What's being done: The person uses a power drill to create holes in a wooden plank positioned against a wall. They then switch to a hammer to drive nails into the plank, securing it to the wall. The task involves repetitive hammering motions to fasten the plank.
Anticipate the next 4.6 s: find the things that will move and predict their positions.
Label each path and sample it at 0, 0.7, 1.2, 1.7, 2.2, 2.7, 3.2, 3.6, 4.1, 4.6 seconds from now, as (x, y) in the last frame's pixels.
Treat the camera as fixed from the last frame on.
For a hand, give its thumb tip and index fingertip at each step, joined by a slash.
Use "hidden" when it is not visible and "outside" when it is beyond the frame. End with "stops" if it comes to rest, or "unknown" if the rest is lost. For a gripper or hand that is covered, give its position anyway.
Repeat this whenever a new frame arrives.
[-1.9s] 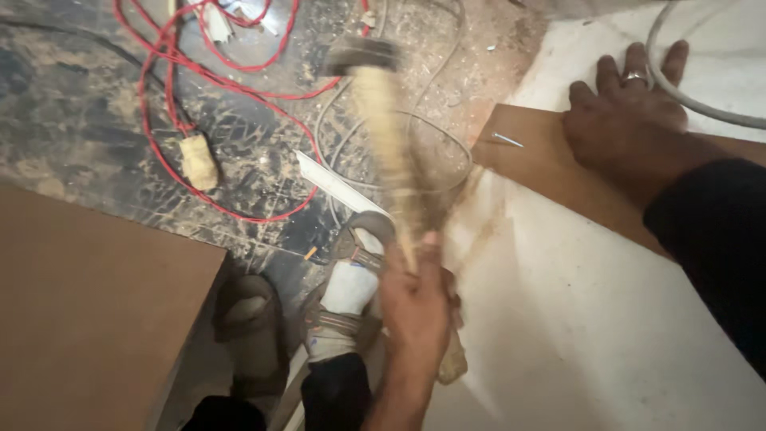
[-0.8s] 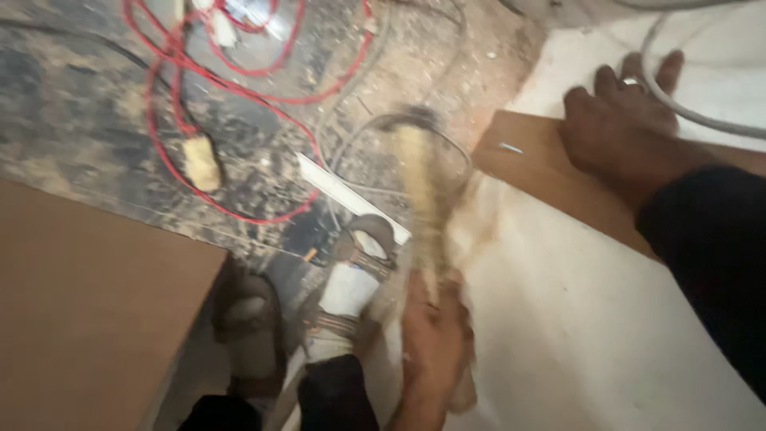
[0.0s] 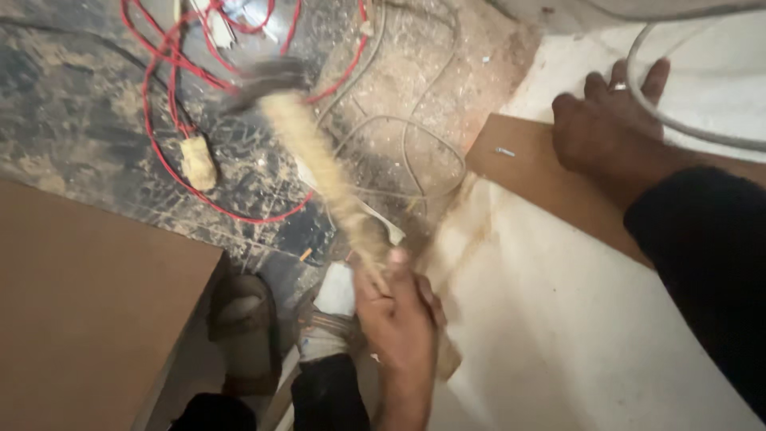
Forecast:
wooden-handled hammer: (341, 201) (396, 210) (283, 225) (472, 250) (437, 244) (263, 184) (249, 218) (304, 167) (258, 212) (455, 250)
left hand: (410, 260)/(409, 255) (427, 252)/(427, 256) (396, 258)/(400, 269) (458, 263)/(449, 275) (445, 276)/(442, 296) (348, 220)/(381, 256) (356, 245)/(383, 266) (399, 230)/(396, 231) (351, 227)/(354, 230) (388, 234)/(388, 241)
right hand: (566, 128)/(570, 119) (573, 128)/(568, 132) (565, 127)/(564, 128) (568, 125)/(570, 123) (562, 129)/(567, 123) (561, 122)/(563, 116) (563, 123)/(561, 114) (569, 117)/(564, 106) (573, 114)/(566, 100) (567, 115)/(558, 96)

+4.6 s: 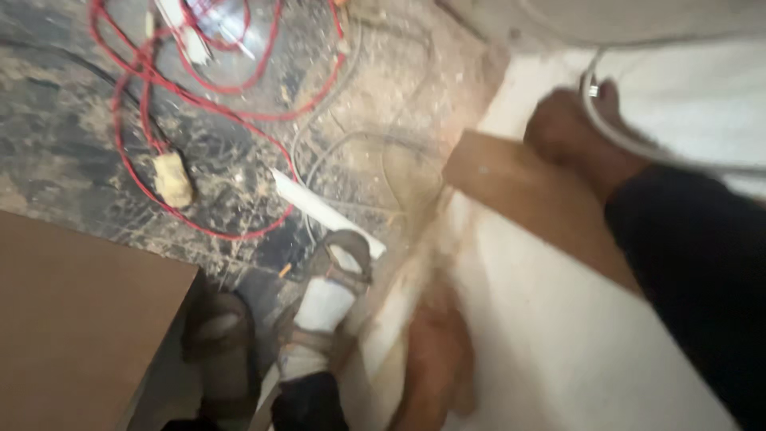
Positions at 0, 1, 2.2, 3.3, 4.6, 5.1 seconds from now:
wooden-handled hammer: (433, 257) (440, 263) (122, 218) (133, 181) (465, 262) (334, 226)
left hand: (366, 243)/(368, 250) (429, 270)/(424, 259) (275, 246)/(297, 248) (300, 221)/(307, 217) (427, 249)/(416, 249) (379, 231)/(381, 231)
right hand: (540, 124)/(531, 106) (557, 90)/(545, 60) (549, 91)/(526, 81) (571, 73)/(548, 70) (549, 124)/(535, 109) (553, 132)/(525, 114)

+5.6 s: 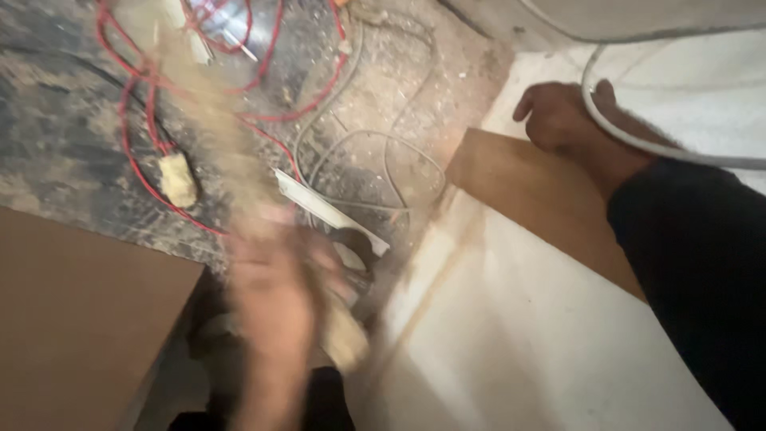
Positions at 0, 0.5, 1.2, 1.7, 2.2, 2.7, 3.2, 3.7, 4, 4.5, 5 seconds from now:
wooden-handled hammer: (245, 186) (435, 257) (425, 249) (443, 260) (459, 288) (355, 290) (357, 312) (389, 295) (428, 271) (328, 224) (429, 307)
left hand: (319, 227)/(326, 225) (445, 273)/(440, 276) (420, 275)/(410, 262) (452, 273)/(436, 269) (412, 249)/(417, 267) (376, 309)/(375, 317) (382, 340)/(374, 339) (415, 322)/(396, 299) (452, 295)/(429, 275) (417, 269)/(410, 262) (447, 319)/(440, 315)
right hand: (549, 128)/(527, 123) (554, 122)/(521, 116) (539, 106)/(521, 101) (552, 84)/(535, 70) (559, 73)/(547, 57) (520, 213)/(541, 149) (542, 207)/(556, 174) (586, 284)/(591, 248) (560, 277)/(572, 190) (560, 269)/(564, 155) (553, 240)/(565, 172)

